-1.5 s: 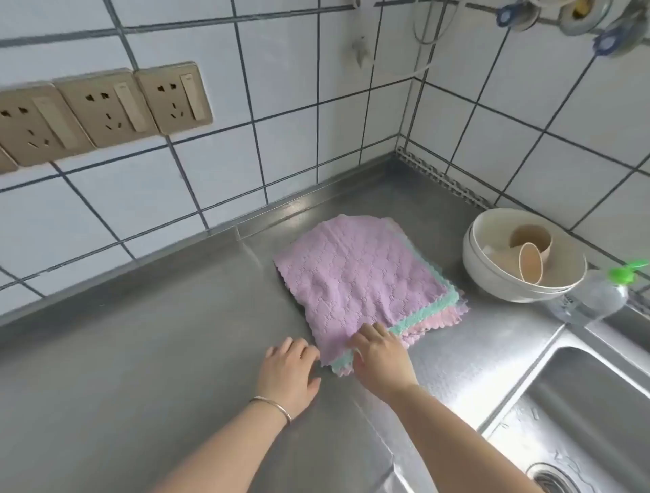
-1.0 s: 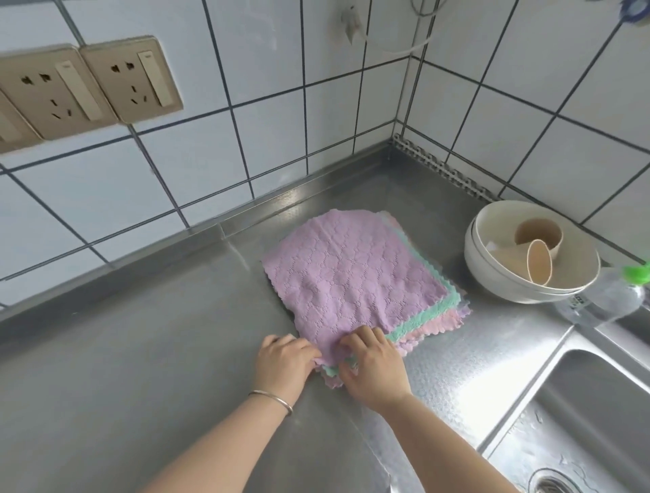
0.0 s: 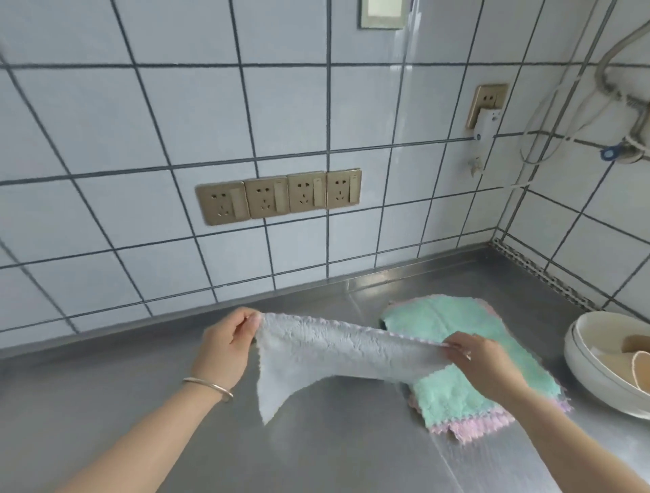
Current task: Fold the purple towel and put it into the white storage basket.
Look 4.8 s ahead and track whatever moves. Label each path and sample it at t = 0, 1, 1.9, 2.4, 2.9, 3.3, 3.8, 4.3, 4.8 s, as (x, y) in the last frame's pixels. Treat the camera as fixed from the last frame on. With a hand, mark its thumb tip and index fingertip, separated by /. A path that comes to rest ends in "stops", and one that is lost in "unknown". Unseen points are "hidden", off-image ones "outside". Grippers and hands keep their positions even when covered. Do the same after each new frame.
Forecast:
purple towel with grey underside: (340, 351) (150, 383) (205, 480) (221, 475) (211, 471) stops
left hand: (260, 313)/(267, 324) (2, 435)/(4, 437) outside (142, 409)/(140, 427) (190, 428)/(192, 414) (157, 450)/(140, 430) outside outside outside
right hand: (446, 349)/(443, 352) (261, 361)/(256, 363) outside (278, 374)/(288, 376) (214, 421)/(215, 402) (254, 426)/(277, 392) outside outside outside

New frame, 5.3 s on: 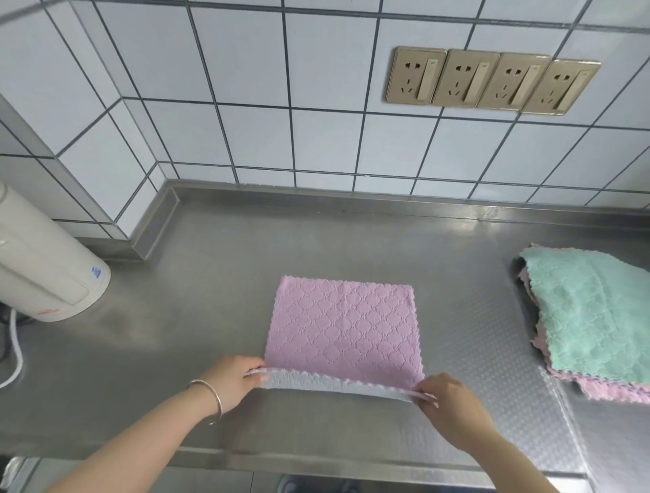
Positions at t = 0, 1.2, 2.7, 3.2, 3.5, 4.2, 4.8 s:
purple towel with grey underside: (345, 341) (349, 368) stops
left hand: (266, 371)/(260, 381) (283, 325)/(278, 333) (295, 363)/(281, 331) (298, 369)/(280, 335) (329, 386)/(325, 360) (330, 389)/(325, 368) (362, 394)/(363, 336)
right hand: (414, 401)/(415, 405) (415, 354)/(417, 360) (430, 380)/(433, 387) (442, 395)/(432, 395) (372, 392)/(376, 370) (391, 396)/(411, 369) (416, 401)/(422, 395)

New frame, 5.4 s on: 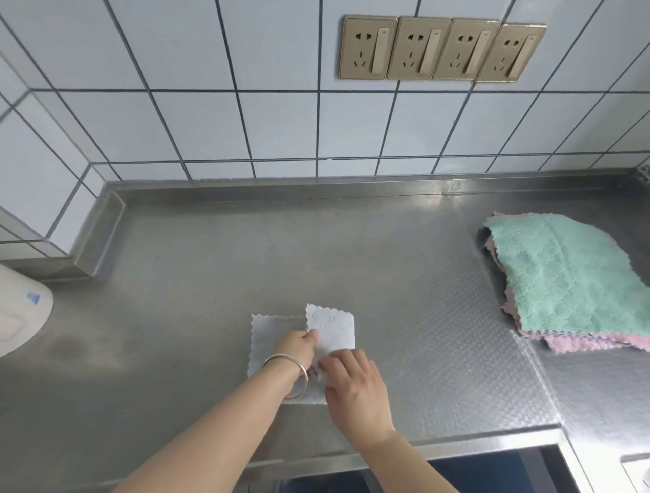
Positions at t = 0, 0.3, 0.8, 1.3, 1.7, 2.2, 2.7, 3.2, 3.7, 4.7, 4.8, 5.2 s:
purple towel with grey underside: (313, 351) (298, 354) (291, 357) (288, 359) (288, 355) (290, 357) (290, 357) (289, 359) (294, 367) (323, 342) (319, 335) (276, 343)
left hand: (312, 331)/(316, 354) (266, 332)/(258, 349) (257, 345)/(253, 349) (259, 348)/(254, 341) (258, 343)/(252, 339) (262, 348)/(243, 329) (286, 355)/(275, 332) (268, 346)/(260, 326) (276, 370)/(266, 373) (284, 320)/(281, 330) (283, 310)/(282, 320) (262, 307)/(234, 331)
right hand: (339, 386)/(323, 368) (329, 402)/(309, 363) (321, 426)/(301, 366) (321, 418)/(305, 372) (311, 414)/(301, 369) (299, 402)/(308, 365) (300, 353)/(312, 331) (310, 349)/(318, 321) (329, 361)/(335, 368) (358, 334)/(352, 350) (355, 330)/(347, 345) (319, 360)/(303, 374)

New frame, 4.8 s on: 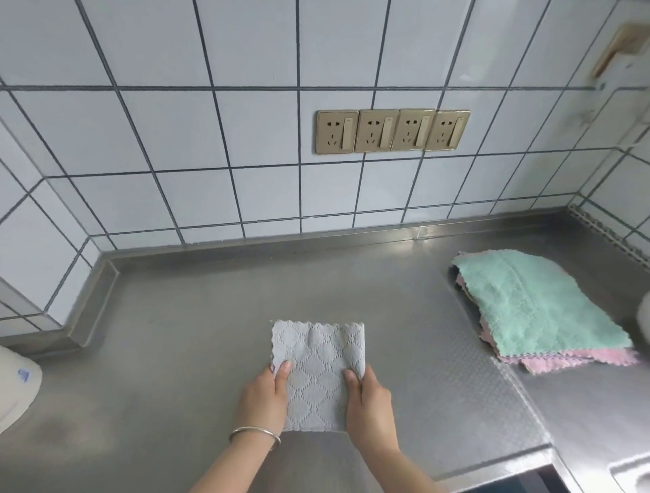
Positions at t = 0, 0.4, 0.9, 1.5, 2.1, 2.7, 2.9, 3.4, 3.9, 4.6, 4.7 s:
purple towel with grey underside: (318, 376) (283, 385) (285, 476) outside hidden hidden hidden hidden hidden hidden hidden
left hand: (282, 355)/(282, 367) (264, 353)/(239, 378) (263, 427)/(253, 452) outside unknown
right hand: (350, 369)/(344, 384) (321, 398)/(307, 414) outside outside unknown

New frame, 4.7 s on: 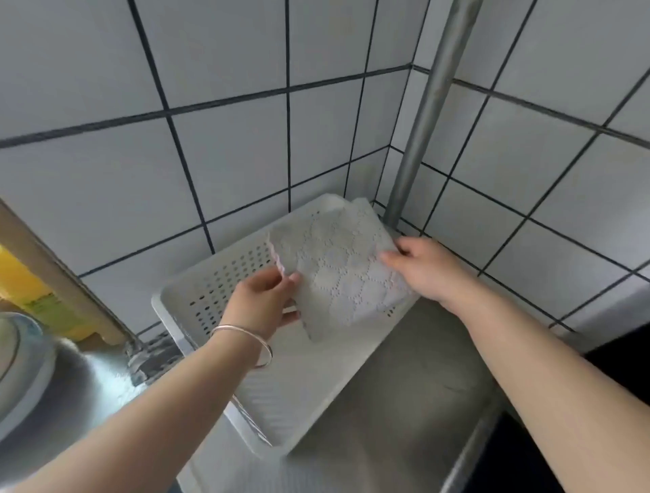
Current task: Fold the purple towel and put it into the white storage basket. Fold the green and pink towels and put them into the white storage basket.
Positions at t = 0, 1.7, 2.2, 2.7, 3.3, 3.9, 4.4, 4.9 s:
purple towel with grey underside: (340, 267) hidden (317, 299) (325, 299) (325, 299) (350, 361) (355, 369) outside
white perforated storage basket: (292, 325) (292, 325) (292, 325) (292, 325) (303, 318) (306, 362) (307, 363) (362, 451)

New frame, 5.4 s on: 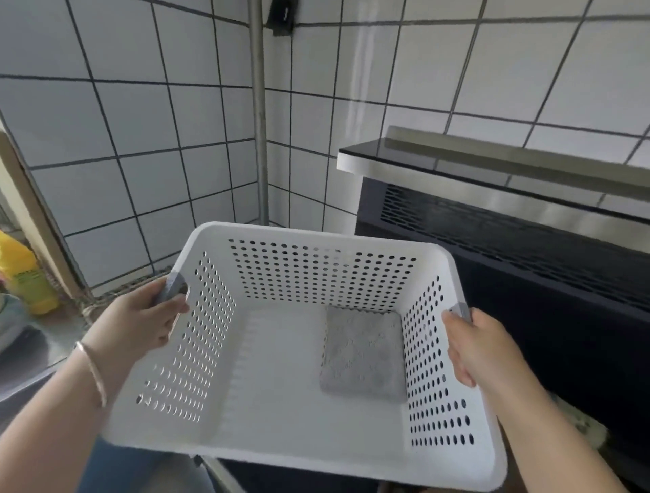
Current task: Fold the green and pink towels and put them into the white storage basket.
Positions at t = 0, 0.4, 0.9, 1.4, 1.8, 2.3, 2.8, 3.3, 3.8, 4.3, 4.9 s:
purple towel with grey underside: (363, 353) (441, 430) outside hidden hidden hidden hidden hidden hidden hidden hidden
white perforated storage basket: (313, 354) (345, 395) outside outside hidden hidden hidden hidden hidden hidden hidden
left hand: (181, 298)/(189, 298) (217, 378)/(230, 372) unknown
right hand: (442, 312)/(443, 333) (554, 390)/(560, 421) outside unknown

